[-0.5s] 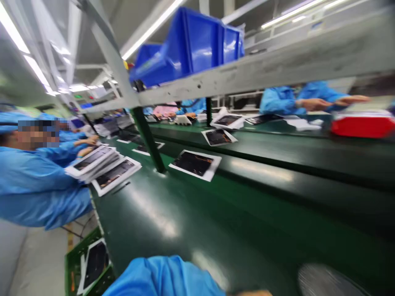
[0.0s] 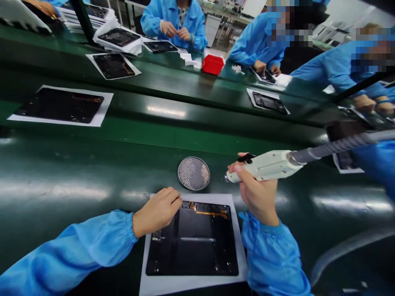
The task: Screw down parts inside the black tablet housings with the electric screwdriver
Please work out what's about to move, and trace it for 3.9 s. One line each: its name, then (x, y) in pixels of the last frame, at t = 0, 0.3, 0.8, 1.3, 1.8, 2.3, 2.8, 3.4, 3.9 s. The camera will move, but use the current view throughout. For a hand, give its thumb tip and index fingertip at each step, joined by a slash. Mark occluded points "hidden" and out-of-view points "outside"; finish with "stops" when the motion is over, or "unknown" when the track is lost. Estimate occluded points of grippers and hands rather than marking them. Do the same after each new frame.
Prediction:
white electric screwdriver: (265, 166) (263, 173) (246, 202) (238, 201) (234, 203) (236, 173) (225, 165) stops
left hand: (177, 204)/(178, 207) (187, 204)/(189, 204) (192, 208)/(189, 209) (192, 215)/(189, 213) (192, 216)/(186, 216) (192, 215)/(195, 208) stops
right hand: (232, 164)/(237, 155) (226, 168)/(233, 161) (209, 195)/(213, 186) (204, 196)/(207, 188) (200, 198)/(203, 193) (204, 172)/(208, 164) (197, 167)/(202, 160) (197, 167)/(202, 162) (200, 167)/(205, 159)

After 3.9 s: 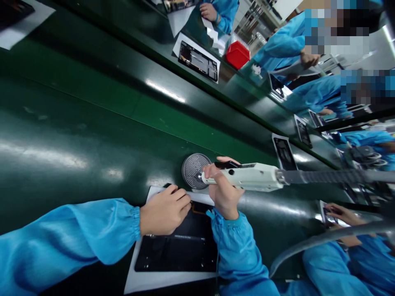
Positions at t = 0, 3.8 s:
white electric screwdriver: (247, 177) (265, 169)
left hand: (187, 212)/(189, 205) (239, 150)/(238, 145)
right hand: (215, 169)/(223, 162) (258, 182)/(261, 172)

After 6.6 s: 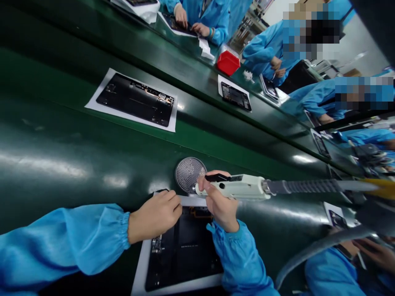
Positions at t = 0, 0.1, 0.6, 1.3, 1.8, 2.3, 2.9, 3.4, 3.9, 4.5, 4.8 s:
white electric screwdriver: (236, 187) (233, 187) (235, 189) (235, 186) (236, 187) (235, 186) (234, 189) (251, 194) (263, 225) (250, 217) (245, 216)
left hand: (177, 211)/(176, 212) (177, 209)/(175, 210) (175, 210)/(175, 212) (173, 209)/(174, 211) (174, 209)/(174, 211) (173, 209)/(174, 211) (174, 209)/(174, 211) (173, 208)/(173, 210) (183, 207)/(184, 209) (187, 211)/(184, 211) (184, 217)/(182, 214)
right hand: (205, 183)/(210, 175) (204, 183)/(209, 175) (204, 184)/(209, 177) (203, 183)/(208, 176) (204, 183)/(207, 176) (204, 183)/(208, 176) (204, 183)/(209, 176) (214, 187)/(220, 178) (222, 207)/(229, 200) (215, 203)/(220, 195) (212, 205)/(218, 196)

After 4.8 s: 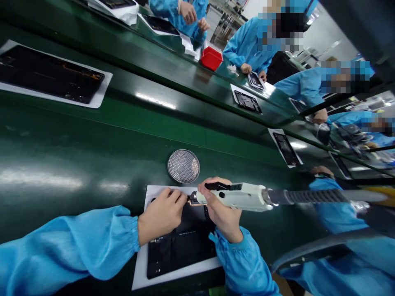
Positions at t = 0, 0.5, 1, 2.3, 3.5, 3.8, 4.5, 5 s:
white electric screwdriver: (235, 197) (237, 200) (234, 200) (232, 199) (226, 176) (225, 177) (227, 177) (227, 173)
left hand: (181, 209)/(179, 206) (191, 225)/(184, 203) (194, 229)/(184, 204) (191, 227)/(185, 202) (192, 228)/(189, 202) stops
right hand: (204, 190)/(209, 182) (204, 193)/(207, 185) (203, 192)/(205, 186) (201, 191)/(205, 187) (196, 173)/(198, 167) (195, 173)/(198, 169) (196, 174)/(199, 167) (198, 172)/(201, 165)

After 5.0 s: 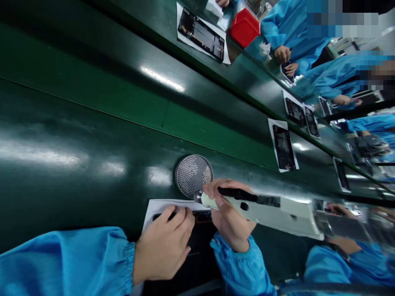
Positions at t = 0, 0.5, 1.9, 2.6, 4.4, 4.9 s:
white electric screwdriver: (262, 211) (262, 214) (263, 245) (337, 270) outside (354, 215)
black tablet housing on white sheet: (183, 254) (183, 254) (183, 254) (183, 254) (202, 133) hidden
left hand: (195, 247)/(195, 215) (195, 247)/(195, 215) (191, 242)/(194, 213) (189, 235)/(191, 210) (187, 60)/(178, 68) unknown
right hand: (216, 194)/(223, 188) (215, 196)/(222, 190) (214, 221)/(220, 216) (257, 219)/(272, 215) (388, 217)/(384, 215) (344, 200)/(336, 193)

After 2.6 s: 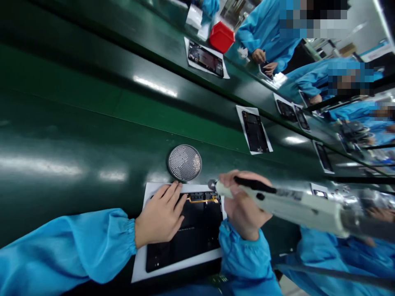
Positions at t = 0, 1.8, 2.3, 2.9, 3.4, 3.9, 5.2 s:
white electric screwdriver: (281, 204) (352, 195) (314, 179) (334, 184) (328, 182) (339, 183) (349, 186)
black tablet housing on white sheet: (183, 229) (184, 121) (312, 117) stops
black tablet housing on white sheet: (254, 132) (254, 132) (254, 132) (254, 132) (254, 132) (249, 122) (243, 116)
left hand: (185, 216)/(186, 195) (167, 69)/(162, 76) unknown
right hand: (231, 183)/(240, 178) (332, 174)/(333, 175) (303, 167)/(299, 164) (319, 171)/(313, 174) (316, 173)/(309, 175) (329, 177)/(324, 180) (335, 180)/(322, 182)

